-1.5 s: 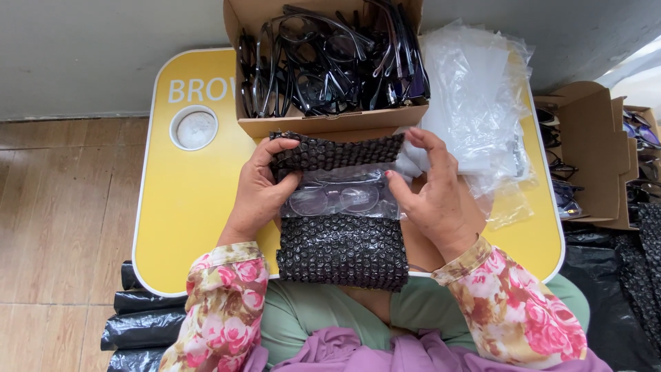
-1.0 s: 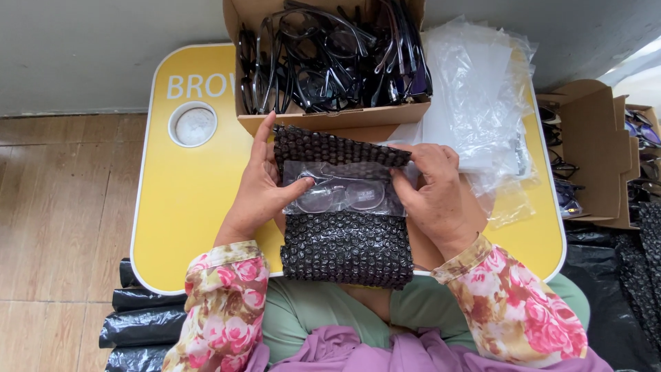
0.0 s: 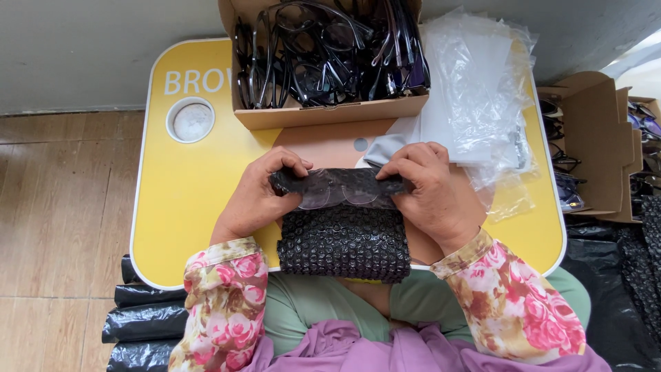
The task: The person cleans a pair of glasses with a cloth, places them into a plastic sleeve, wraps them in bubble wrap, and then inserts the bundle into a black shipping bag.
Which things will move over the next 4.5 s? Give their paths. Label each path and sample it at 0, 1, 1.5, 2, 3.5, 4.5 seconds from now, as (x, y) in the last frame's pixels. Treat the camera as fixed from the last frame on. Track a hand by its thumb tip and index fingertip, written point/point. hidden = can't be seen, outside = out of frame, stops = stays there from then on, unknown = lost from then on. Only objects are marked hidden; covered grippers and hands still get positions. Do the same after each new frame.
black bubble wrap sheet: (342, 227) (342, 225) (351, 219) (342, 210) (343, 203) (344, 205)
left hand: (301, 195)/(305, 178) (304, 205)/(304, 196) (360, 241)/(360, 216) (370, 253)/(361, 215) (371, 247)/(358, 212) (370, 247)/(358, 213)
right hand: (384, 182)/(379, 176) (373, 196)/(382, 188) (374, 200)/(382, 191) (376, 223)/(366, 213) (384, 221)/(373, 215) (379, 222)/(368, 214)

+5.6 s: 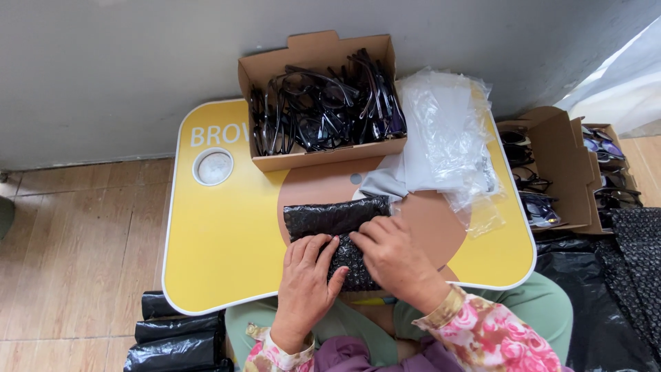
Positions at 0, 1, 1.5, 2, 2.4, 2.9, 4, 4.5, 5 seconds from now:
black bubble wrap sheet: (339, 231) (338, 230) (338, 229) (337, 231) (337, 238) (337, 241) (340, 258) (345, 257) (348, 259)
left hand: (349, 267)/(337, 239) (349, 267)/(336, 242) (349, 267)/(336, 242) (348, 268)/(335, 243) (349, 267)/(335, 243) (346, 269)/(335, 242) (317, 263)/(313, 250) (324, 270)/(313, 235) (326, 261)/(322, 232)
right hand: (365, 249)/(352, 233) (356, 252)/(342, 240) (357, 253)/(343, 240) (354, 254)/(343, 241) (352, 224)/(344, 207) (350, 219)/(344, 209) (374, 274)/(355, 266) (385, 262)/(374, 250) (377, 277)/(375, 267)

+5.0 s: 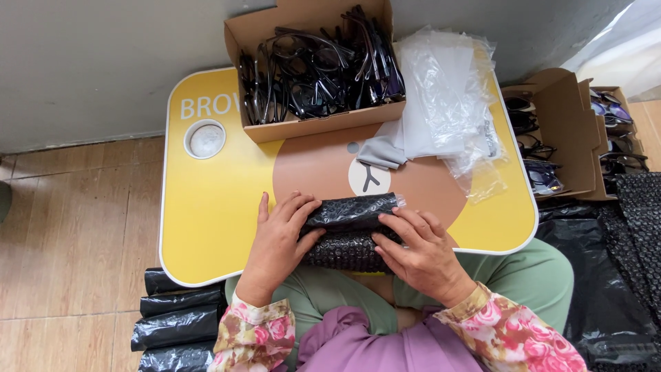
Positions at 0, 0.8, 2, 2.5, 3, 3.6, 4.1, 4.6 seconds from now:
black bubble wrap sheet: (347, 229) (347, 226) (335, 200) (334, 198) (335, 198) (336, 198) (348, 207) (345, 220)
left hand: (325, 232)/(320, 203) (325, 221)/(319, 194) (377, 237)/(375, 209) (379, 238)/(376, 210) (379, 238)/(376, 211) (377, 238)/(374, 216) (347, 224)/(349, 211) (327, 207)/(318, 187)
right hand: (376, 246)/(374, 235) (380, 241)/(377, 229) (379, 230)/(381, 203) (382, 227)/(383, 213) (381, 227)/(383, 213) (380, 230)/(376, 201) (380, 229)/(377, 201) (381, 223)/(382, 202)

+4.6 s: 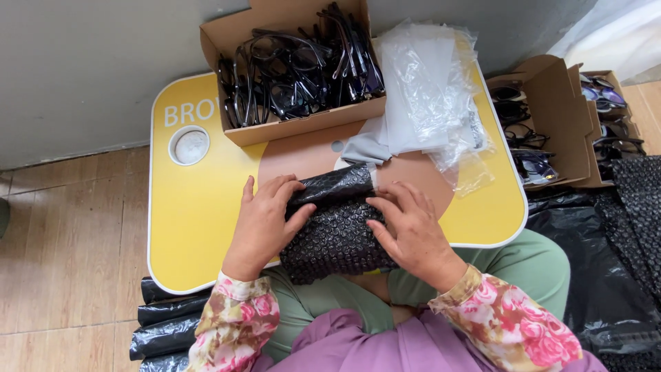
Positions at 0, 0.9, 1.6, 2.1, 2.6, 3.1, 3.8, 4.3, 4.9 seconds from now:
black bubble wrap sheet: (332, 219) (337, 222) (344, 233) (340, 224) (341, 219) (338, 214) (311, 216) (305, 213) (305, 213)
left hand: (313, 207)/(304, 188) (315, 215)/(307, 203) (317, 238)/(320, 231) (314, 231)/(312, 194) (330, 239)/(322, 220) (326, 233)/(315, 215) (328, 242)/(322, 204) (544, 285)/(570, 261) (555, 253)/(559, 233)
right hand: (368, 221)/(368, 199) (365, 196)/(365, 166) (379, 233)/(378, 223) (374, 221)/(370, 189) (374, 241)/(372, 219) (373, 233)/(376, 209) (368, 228)/(365, 202) (567, 214)/(564, 206) (578, 216)/(593, 201)

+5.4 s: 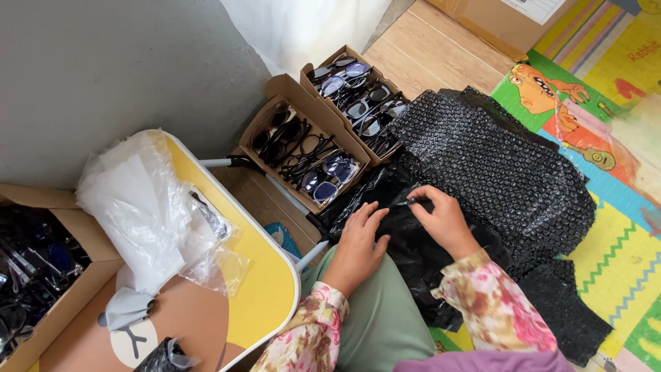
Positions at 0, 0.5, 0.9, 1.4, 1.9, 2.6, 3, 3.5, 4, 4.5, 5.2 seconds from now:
black bubble wrap sheet: (165, 358) (165, 358) (165, 358) (165, 358) (165, 358) (207, 328) (231, 312) (214, 328) (210, 287) (200, 300) (217, 333)
black plastic shipping bag: (415, 243) (446, 274) (397, 295) outside outside outside outside outside outside outside outside
left hand: (386, 238)/(386, 209) (384, 267)/(392, 251) (307, 315)/(312, 307) outside outside outside outside outside outside outside outside
right hand: (413, 205)/(409, 196) (492, 233)/(504, 218) (473, 242)/(487, 235) (349, 330)/(348, 313) outside outside (114, 370)/(112, 355) outside (162, 363)/(129, 335) outside/(115, 350) outside

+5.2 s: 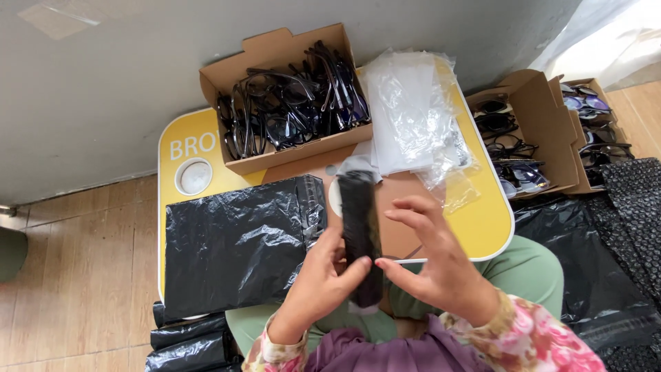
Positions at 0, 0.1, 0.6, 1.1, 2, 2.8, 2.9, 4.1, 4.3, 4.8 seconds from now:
black bubble wrap sheet: (360, 240) (373, 253) (365, 279) (371, 234) (361, 247) (347, 256) (345, 257) (328, 234) stops
black plastic shipping bag: (243, 244) (243, 244) (243, 244) (239, 248) (248, 248) (248, 246) (248, 246) (258, 230) (255, 231) (252, 233)
left hand: (365, 259)/(365, 242) (373, 282)/(377, 254) (357, 290)/(359, 265) (307, 230)/(297, 221) (308, 249)/(307, 243) (292, 251)/(295, 218) (293, 250)/(295, 217) (303, 257)/(303, 222) (307, 266)/(298, 234) (309, 280)/(301, 247)
right hand: (380, 260)/(387, 215) (378, 277)/(379, 234) (388, 294)/(354, 248) (377, 246)/(372, 213) (372, 256)/(366, 233) (358, 265)/(351, 242) (354, 266)/(346, 244) (328, 249)/(325, 235) (326, 250)/(320, 234) (354, 271)/(326, 260)

